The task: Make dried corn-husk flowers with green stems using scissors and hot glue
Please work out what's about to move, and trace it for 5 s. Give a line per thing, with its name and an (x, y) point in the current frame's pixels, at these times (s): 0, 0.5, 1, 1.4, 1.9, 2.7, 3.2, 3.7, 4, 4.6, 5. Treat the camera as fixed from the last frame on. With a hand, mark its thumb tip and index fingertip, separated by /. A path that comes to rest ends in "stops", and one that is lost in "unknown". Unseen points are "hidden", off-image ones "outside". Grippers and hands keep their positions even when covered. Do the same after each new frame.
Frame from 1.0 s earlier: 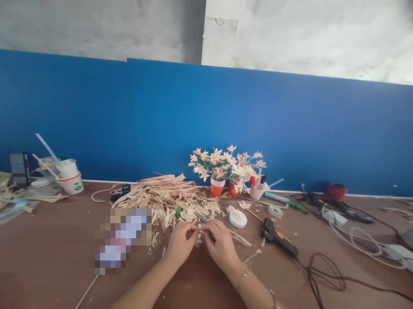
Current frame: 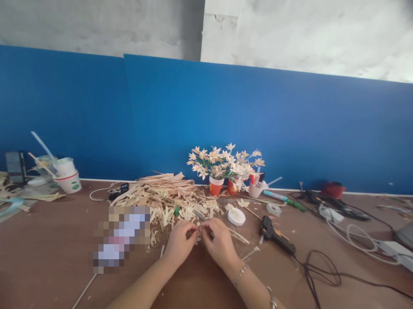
left hand: (196, 231)/(199, 234) (198, 228)/(199, 232) (199, 228)/(200, 228) (198, 230)/(201, 231) (199, 231)/(201, 233) (195, 222)/(196, 224) (195, 223)/(195, 224) (196, 222)/(196, 223) (198, 223)/(198, 223) (200, 227)/(201, 229) (201, 228)/(201, 229)
right hand: (206, 230)/(201, 229) (212, 223)/(206, 216) (207, 227)/(205, 230) (206, 227)/(206, 232) (207, 225)/(207, 234) (234, 243)/(230, 243) (233, 248)/(229, 245) (213, 238)/(214, 239) (195, 234)/(199, 237) stops

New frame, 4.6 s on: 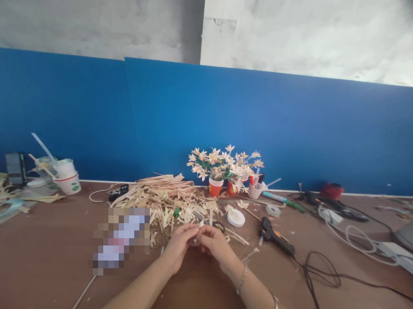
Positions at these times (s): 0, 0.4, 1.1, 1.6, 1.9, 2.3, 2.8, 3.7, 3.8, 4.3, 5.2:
black hot glue gun: (268, 232) (268, 232) (268, 232) (268, 232) (268, 232) (268, 232) (268, 232) (267, 230) (267, 230) (246, 225) (212, 237)
right hand: (197, 237)/(199, 239) (196, 234)/(198, 239) (204, 224)/(206, 230) (205, 225)/(208, 230) (205, 225)/(208, 230) (205, 225)/(207, 229) (204, 224)/(207, 231) (281, 241)/(276, 231) (277, 241)/(273, 231) (243, 231)/(243, 232) (218, 240)/(217, 238)

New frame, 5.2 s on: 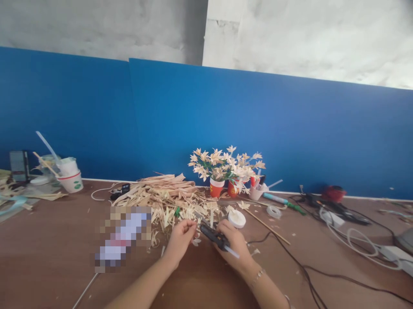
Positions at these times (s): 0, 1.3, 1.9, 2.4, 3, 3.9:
black hot glue gun: (214, 237) (214, 236) (216, 241) (272, 235) (276, 235) (276, 235)
small corn-husk petal: hidden hidden hidden (197, 236) (197, 237) (201, 226)
left hand: (199, 225)/(198, 228) (198, 224)/(198, 227) (199, 227)/(198, 230) (192, 219)/(191, 221) (191, 219)/(191, 221) (196, 226)/(197, 228)
right hand: (219, 241)/(217, 239) (220, 240)/(218, 237) (220, 244)/(218, 240) (276, 244)/(279, 239) (204, 240)/(202, 241) (203, 228)/(203, 230)

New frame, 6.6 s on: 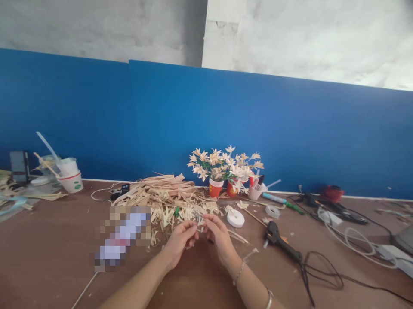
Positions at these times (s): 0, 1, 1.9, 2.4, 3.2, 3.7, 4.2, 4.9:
black hot glue gun: (274, 233) (273, 233) (250, 224) (255, 222) (247, 221) (245, 214) (247, 217) (226, 226)
right hand: (206, 220)/(203, 218) (285, 242)/(281, 238) (252, 230)/(248, 223) (249, 225)/(249, 225) (245, 226)/(245, 222) (248, 221)/(247, 215) (243, 222)/(241, 220) (221, 230)/(221, 229)

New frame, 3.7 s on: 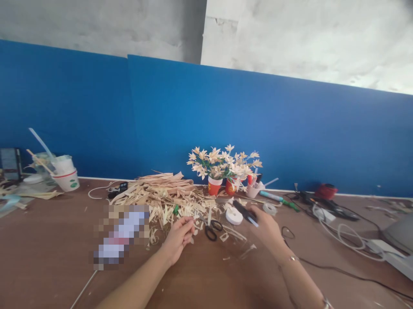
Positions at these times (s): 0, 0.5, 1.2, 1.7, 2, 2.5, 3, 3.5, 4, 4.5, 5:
black hot glue gun: (244, 212) (245, 215) (225, 225) (223, 223) (233, 213) (213, 233) (209, 236) stops
right hand: (247, 219)/(246, 213) (242, 220)/(240, 218) (221, 228)/(220, 227) (210, 231)/(216, 230) (229, 221)/(230, 215) (210, 234)/(215, 238) (212, 240)/(212, 239) stops

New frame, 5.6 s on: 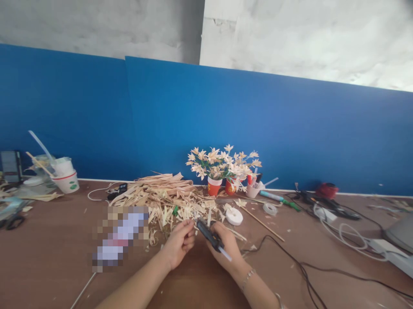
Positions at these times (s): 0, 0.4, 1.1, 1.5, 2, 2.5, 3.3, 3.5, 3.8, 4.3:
black hot glue gun: (209, 235) (209, 235) (212, 233) (257, 220) (269, 228) stops
small corn-husk flower on a stem: (195, 223) (195, 223) (196, 223) (197, 222) (192, 218) (189, 217) (195, 221) (197, 223) stops
small corn-husk petal: hidden hidden hidden hidden (195, 234) (192, 233) (200, 222) stops
left hand: (196, 222)/(192, 226) (196, 222)/(192, 227) (195, 223)/(192, 227) (196, 224)/(195, 228) (191, 218)/(188, 222) (189, 217)/(187, 219) (194, 222)/(194, 221) (195, 223)/(195, 223) stops
right hand: (212, 240)/(213, 239) (212, 240)/(213, 239) (211, 235)/(214, 237) (256, 230)/(254, 217) (262, 234)/(261, 233) (198, 234)/(192, 233) (203, 222)/(201, 223) stops

